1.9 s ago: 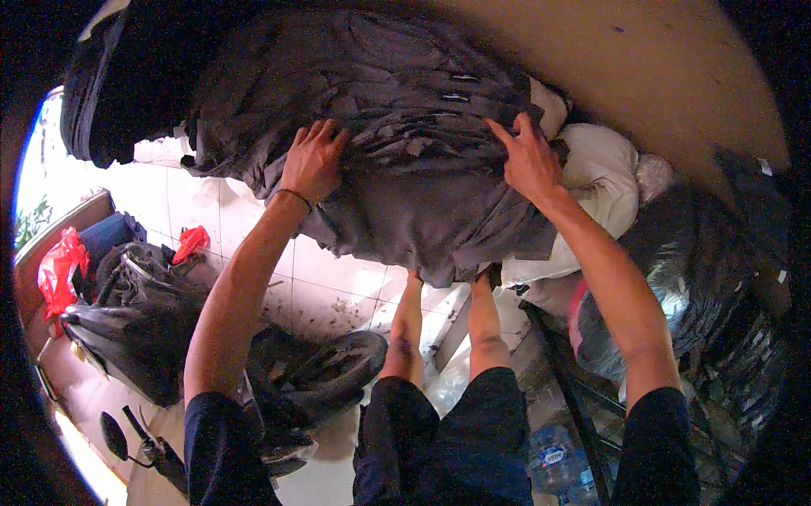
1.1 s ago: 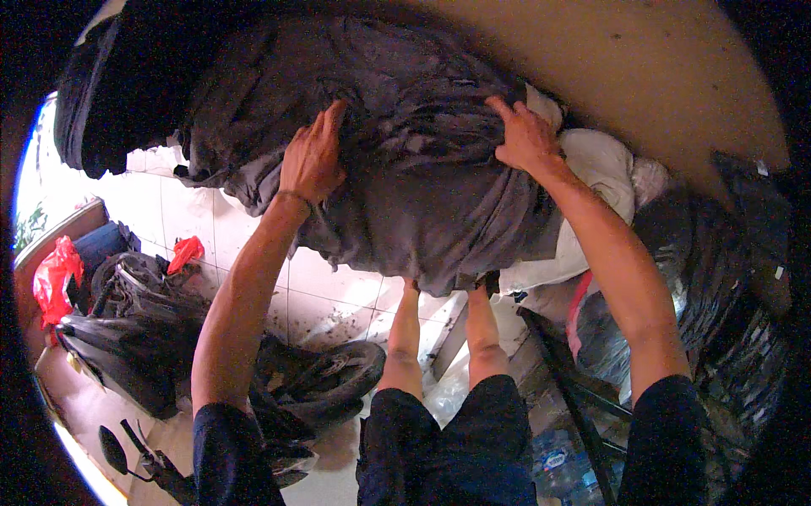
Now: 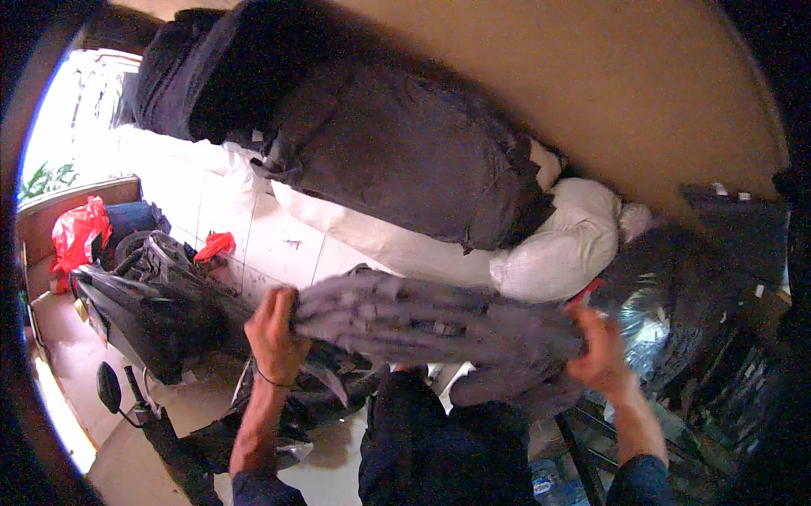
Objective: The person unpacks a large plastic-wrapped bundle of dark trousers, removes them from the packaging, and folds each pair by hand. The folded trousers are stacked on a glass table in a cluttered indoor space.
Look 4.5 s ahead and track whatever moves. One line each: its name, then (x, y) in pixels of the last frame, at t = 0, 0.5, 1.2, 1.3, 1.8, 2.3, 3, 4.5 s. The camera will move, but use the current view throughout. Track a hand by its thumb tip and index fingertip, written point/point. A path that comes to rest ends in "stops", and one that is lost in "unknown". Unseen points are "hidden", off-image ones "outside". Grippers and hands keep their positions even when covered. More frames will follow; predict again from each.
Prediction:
bunch of dark grey garments: (437, 329) (430, 244) (422, 145) (434, 146) (412, 149) (412, 166) stops
left hand: (300, 327)/(294, 291) (244, 373)/(232, 376) (317, 102)/(318, 57) (366, 81)/(372, 45) (306, 159)/(280, 147) (308, 153)/(303, 174) (380, 344)/(367, 325) (687, 303)/(697, 310)
right hand: (570, 357)/(566, 313) (601, 417)/(615, 373) (552, 154)/(567, 119) (537, 126)/(553, 98) (528, 192)/(538, 208) (509, 224)/(522, 222) (572, 376)/(578, 371) (668, 354)/(683, 357)

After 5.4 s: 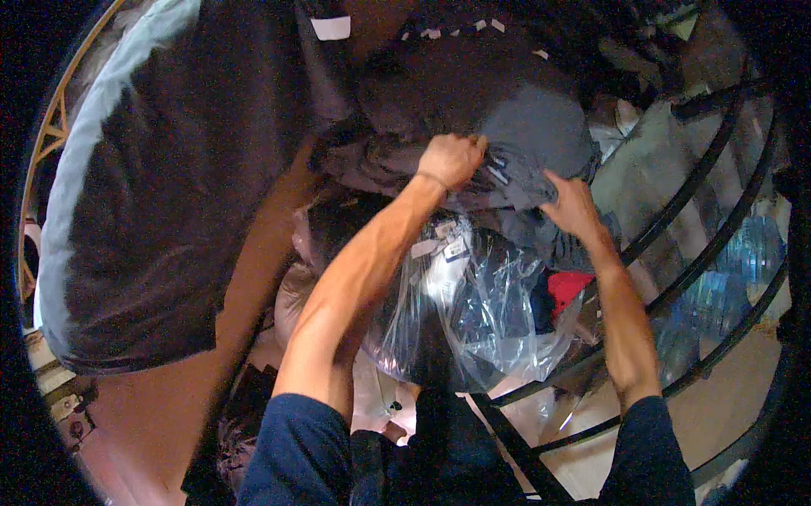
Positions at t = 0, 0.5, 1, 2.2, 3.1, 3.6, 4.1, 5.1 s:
bunch of grey labelled garments: (482, 139) (466, 256) (447, 280) (445, 289) (438, 286) (430, 308) (445, 278) (439, 292)
left hand: (471, 154)/(482, 139) (375, 347)/(379, 334) (424, 378)/(427, 379) (472, 377)/(466, 376) (472, 366)/(456, 367) (484, 394)/(478, 394) (479, 360)/(470, 367) (429, 369)/(426, 371)
right hand: (541, 205)/(544, 170) (462, 378)/(459, 350) (449, 381)/(449, 359) (485, 367)/(483, 342) (532, 314)/(528, 298) (516, 385)/(510, 366) (549, 309)/(548, 292) (561, 277)/(556, 267)

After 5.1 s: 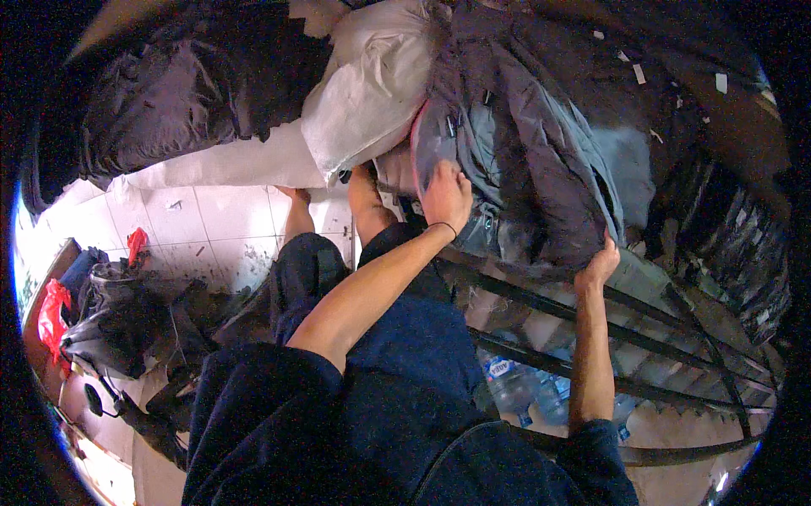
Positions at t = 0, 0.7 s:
bunch of grey labelled garments: (551, 145) (676, 195)
left hand: (465, 175)/(456, 174) (674, 117)/(666, 110)
right hand: (607, 229)/(598, 224) (710, 302)/(722, 282)

